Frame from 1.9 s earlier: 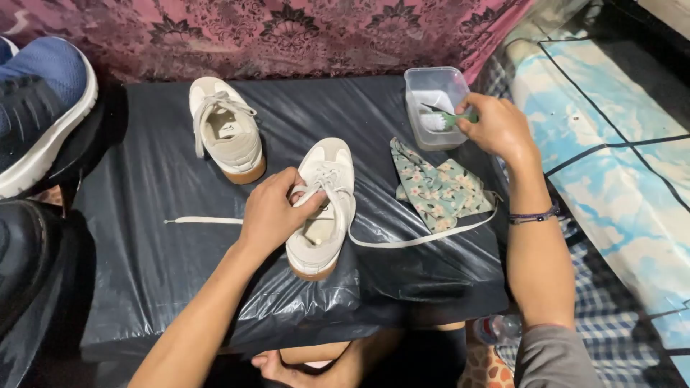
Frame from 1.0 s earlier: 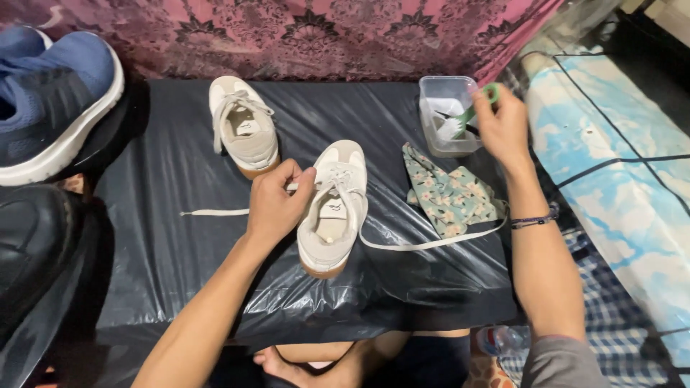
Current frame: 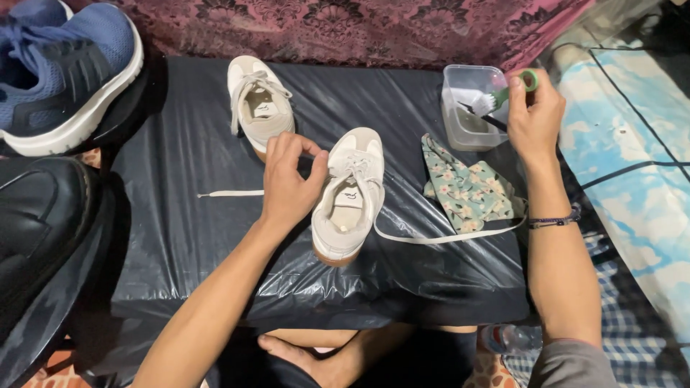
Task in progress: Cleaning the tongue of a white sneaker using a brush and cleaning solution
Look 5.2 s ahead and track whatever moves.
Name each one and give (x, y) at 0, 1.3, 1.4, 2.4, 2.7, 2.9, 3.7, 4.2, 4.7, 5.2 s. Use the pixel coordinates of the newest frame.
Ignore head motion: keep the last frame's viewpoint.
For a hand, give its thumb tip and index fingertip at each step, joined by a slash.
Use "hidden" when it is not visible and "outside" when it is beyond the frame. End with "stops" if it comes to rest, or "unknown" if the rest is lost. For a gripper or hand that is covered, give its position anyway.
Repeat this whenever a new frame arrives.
green scrub brush with white bristles: (501, 95) (500, 95) (501, 94) (504, 96) (508, 95) (513, 96) (447, 115) (387, 130) (361, 143) (366, 141)
left hand: (322, 157)/(318, 156) (347, 192)/(340, 172) (346, 192)/(333, 171) (332, 171)/(323, 182) (315, 153)/(305, 178) (300, 141)/(296, 171) (296, 136)/(285, 157) (293, 133)/(289, 158) (298, 137)/(292, 161) (294, 134)/(287, 160)
right hand: (516, 82)/(512, 80) (525, 79)/(522, 72) (527, 80)/(524, 72) (537, 76)/(532, 76) (542, 76)/(538, 74) (547, 77)/(540, 75) (481, 76)/(473, 75) (392, 75)/(401, 105) (365, 94)/(379, 126) (376, 93)/(371, 106)

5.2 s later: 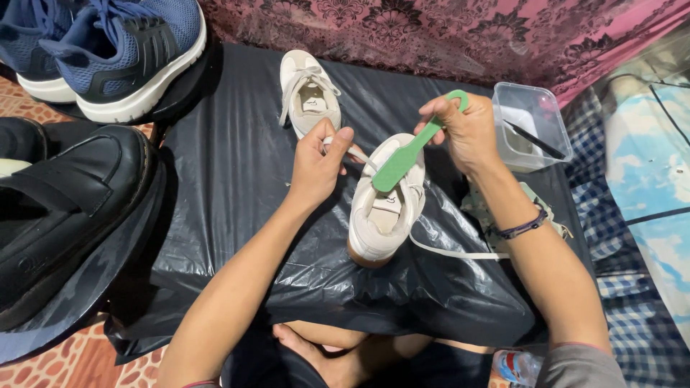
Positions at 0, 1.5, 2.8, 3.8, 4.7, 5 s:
green scrub brush with white bristles: (416, 144) (407, 187) (411, 208) (417, 179) (411, 180) (409, 187)
left hand: (349, 129)/(338, 154) (374, 178)/(382, 182) (376, 168)/(382, 182) (379, 165)/(385, 180) (374, 162)/(385, 179) (377, 159)/(380, 186)
right hand: (434, 98)/(426, 111) (420, 184)/(421, 183) (423, 206)/(437, 203) (438, 166)/(435, 166) (425, 176)/(434, 179) (421, 186)/(435, 187)

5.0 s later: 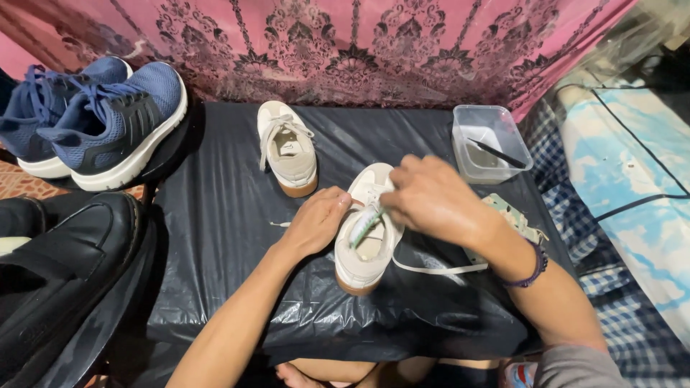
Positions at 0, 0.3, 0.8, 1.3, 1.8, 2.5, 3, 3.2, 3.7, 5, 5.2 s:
green scrub brush with white bristles: (379, 212) (379, 225) (386, 203) (378, 227) (378, 207) (379, 204) (374, 217) (382, 199) (380, 210) (386, 194) (385, 204)
left hand: (346, 191)/(355, 215) (344, 192)/(350, 219) (345, 192)/(342, 224) stops
right hand: (391, 210)/(404, 209) (388, 223)/(400, 219) (398, 200)/(408, 196) (386, 226)/(390, 221) (387, 198)/(391, 195) (389, 194)/(392, 191) (386, 204)/(390, 205) (396, 188)/(397, 187) (395, 197)/(394, 197) (396, 165)/(400, 175) (389, 179)/(394, 186)

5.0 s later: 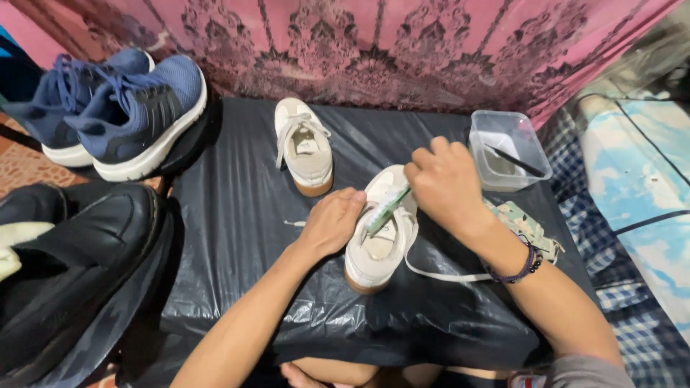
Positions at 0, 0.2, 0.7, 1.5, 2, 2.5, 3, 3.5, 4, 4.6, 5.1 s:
green scrub brush with white bristles: (402, 195) (401, 206) (401, 198) (407, 191) (390, 209) (403, 197) (402, 195) (420, 179) (419, 182) (390, 219) (389, 232)
left hand: (360, 189)/(352, 226) (359, 187)/(352, 225) (359, 189)/(357, 224) (359, 187)/(356, 223) (359, 187)/(355, 224) (355, 189)/(359, 219) (353, 189)/(366, 212) (355, 190)/(364, 213) (356, 192)/(378, 207) (372, 208)/(369, 211) (372, 232)/(359, 212)
right hand: (414, 166)/(418, 176) (406, 180)/(410, 188) (408, 168)/(413, 177) (415, 164)/(421, 174) (392, 182)/(399, 191) (411, 172)/(416, 181) (416, 187)/(413, 181) (438, 172)/(436, 165) (441, 172)/(434, 171) (392, 223)/(406, 207) (383, 242)/(405, 219)

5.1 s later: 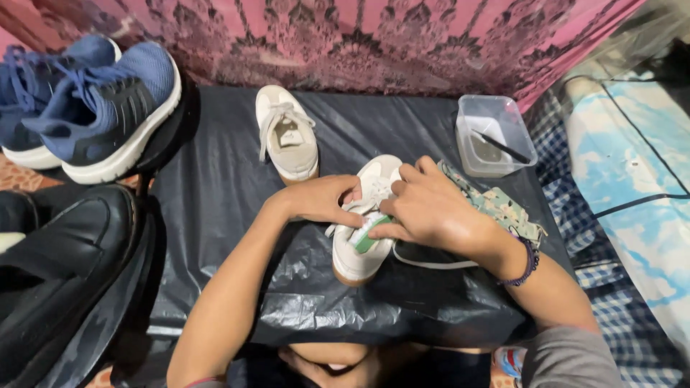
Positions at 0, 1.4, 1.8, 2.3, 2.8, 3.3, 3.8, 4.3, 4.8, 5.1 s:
green scrub brush with white bristles: (379, 223) (371, 207) (382, 196) (386, 199) (379, 202) (401, 176) (379, 209) (382, 197) (405, 171) (412, 168)
left hand: (362, 225)/(349, 204) (363, 200)/(348, 219) (351, 202)/(356, 218) (343, 235)/(347, 215) (341, 237)/(347, 213) (343, 233)/(349, 214) (343, 215)/(352, 209) stops
right hand: (374, 234)/(395, 210) (359, 222)/(382, 199) (369, 207)/(395, 188) (369, 211)/(403, 189) (366, 210)/(398, 192) (388, 187)/(418, 171) (364, 218)/(394, 199) (370, 206)/(397, 189) (394, 179)/(420, 167) (402, 174)/(431, 166)

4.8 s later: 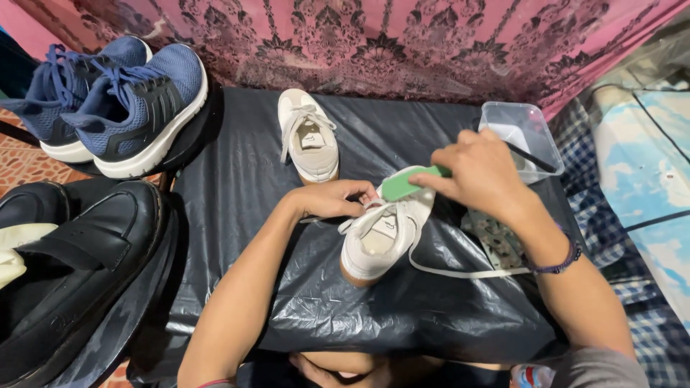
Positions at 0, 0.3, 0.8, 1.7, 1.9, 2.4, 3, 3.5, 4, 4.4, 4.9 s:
green scrub brush with white bristles: (428, 174) (436, 171) (432, 189) (548, 143) (550, 148) (528, 154) (543, 137) (545, 135) (562, 129) (573, 129) (570, 134)
left hand: (362, 214)/(372, 210) (363, 214)/(372, 209) (366, 215)/(375, 210) (385, 217)/(389, 199) (391, 221)/(389, 201) (394, 217)/(393, 200) (391, 215)/(389, 197) (389, 213)/(384, 198) (379, 211)/(381, 198) (390, 207)/(388, 197) (386, 213)/(396, 196)
right hand: (417, 181)/(444, 169) (426, 177)/(455, 170) (424, 195)/(444, 188) (547, 140)/(576, 136) (544, 159)/(557, 150) (538, 155)/(543, 151) (568, 126)/(588, 110) (572, 121)/(585, 109) (596, 117)/(611, 111) (611, 119)/(624, 116) (607, 121)/(621, 115)

